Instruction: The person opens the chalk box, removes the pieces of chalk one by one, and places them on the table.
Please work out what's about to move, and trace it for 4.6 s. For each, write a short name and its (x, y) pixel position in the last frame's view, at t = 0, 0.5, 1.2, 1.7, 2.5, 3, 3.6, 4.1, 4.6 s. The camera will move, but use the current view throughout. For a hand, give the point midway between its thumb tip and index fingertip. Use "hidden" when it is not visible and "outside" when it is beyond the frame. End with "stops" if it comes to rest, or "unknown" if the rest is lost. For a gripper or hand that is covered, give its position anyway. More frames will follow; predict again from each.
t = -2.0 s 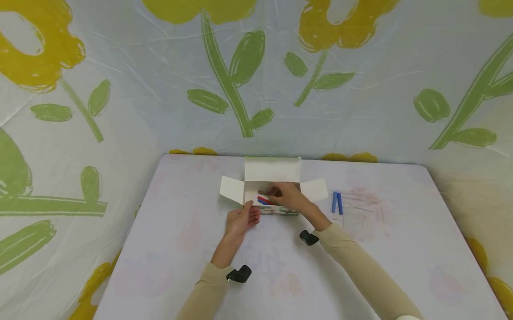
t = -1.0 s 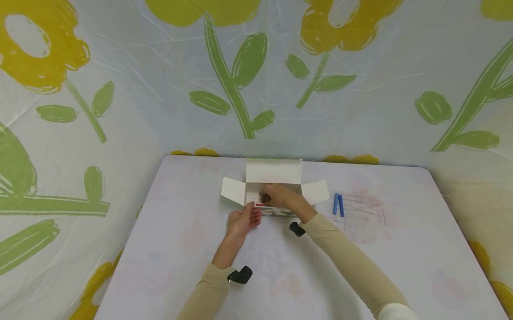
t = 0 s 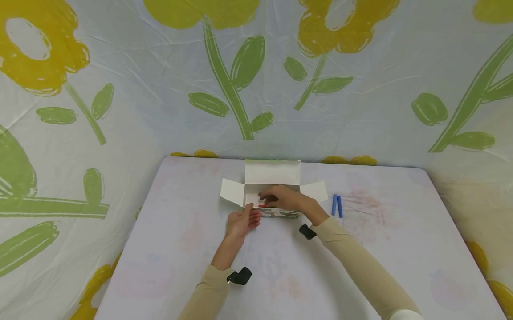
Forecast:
red chalk stick: (265, 205) (272, 198) (298, 186) (321, 178) (345, 192) (346, 206) stops
right hand: (271, 203) (279, 199) (304, 181) (330, 173) (357, 186) (356, 197) (358, 192) (350, 181) (330, 174)

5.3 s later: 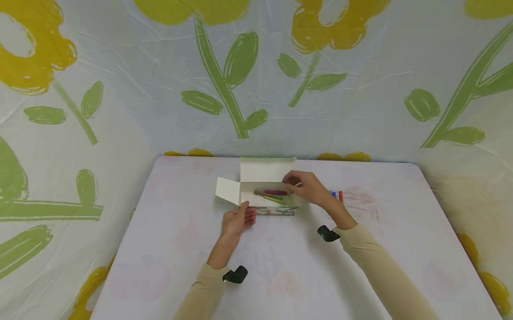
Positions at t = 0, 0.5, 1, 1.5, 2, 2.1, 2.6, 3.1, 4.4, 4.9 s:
brown chalk stick: (261, 193) (261, 193) (261, 193) (259, 196) (260, 199) (260, 199) (263, 197) (277, 185) (335, 178) (347, 193)
right hand: (292, 185) (278, 196) (273, 196) (270, 198) (269, 202) (269, 202) (270, 198) (282, 184) (346, 173) (357, 187)

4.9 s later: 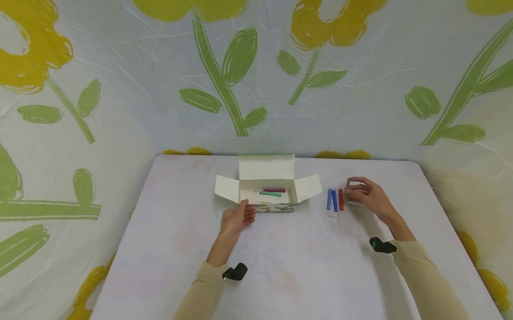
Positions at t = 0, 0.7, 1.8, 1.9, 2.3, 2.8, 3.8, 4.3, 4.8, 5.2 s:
yellow-green chalk stick: hidden hidden hidden hidden hidden hidden hidden hidden (268, 191) (287, 184)
right hand: (357, 185) (354, 192) (328, 171) (322, 171) (300, 176) (279, 188) (269, 202) (270, 202) (276, 191) (290, 178)

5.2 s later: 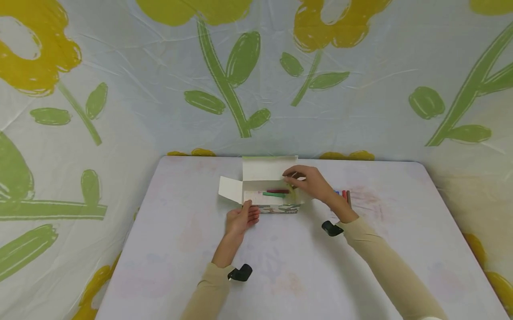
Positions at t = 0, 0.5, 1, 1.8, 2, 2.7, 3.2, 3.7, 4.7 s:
yellow-green chalk stick: (290, 185) (309, 182) (331, 181) (353, 196) (355, 200) stops
right hand: (293, 179) (316, 170) (340, 168) (363, 182) (365, 187) (364, 190) (362, 179) (347, 172) (298, 180)

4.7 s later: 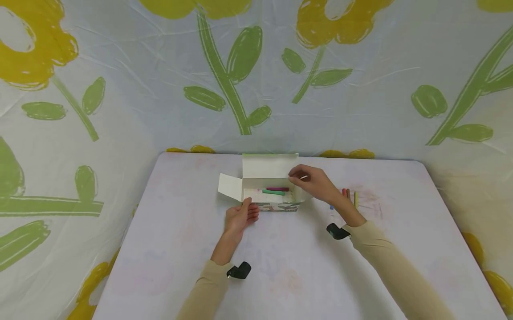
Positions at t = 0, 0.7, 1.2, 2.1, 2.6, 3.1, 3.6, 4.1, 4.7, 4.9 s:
blue chalk stick: hidden hidden (265, 199) (268, 191) (286, 185) (307, 181) (326, 185) (335, 204) (331, 220) (331, 221)
right hand: (298, 178) (276, 196) (273, 201) (278, 194) (293, 185) (315, 181) (335, 186) (346, 204) (341, 218) (340, 219)

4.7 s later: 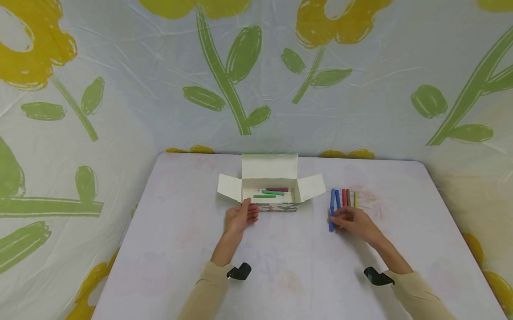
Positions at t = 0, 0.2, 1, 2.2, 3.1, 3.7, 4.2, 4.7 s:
right hand: (341, 219) (340, 220) (344, 193) (295, 181) (270, 193) (269, 198) (269, 198) (279, 192)

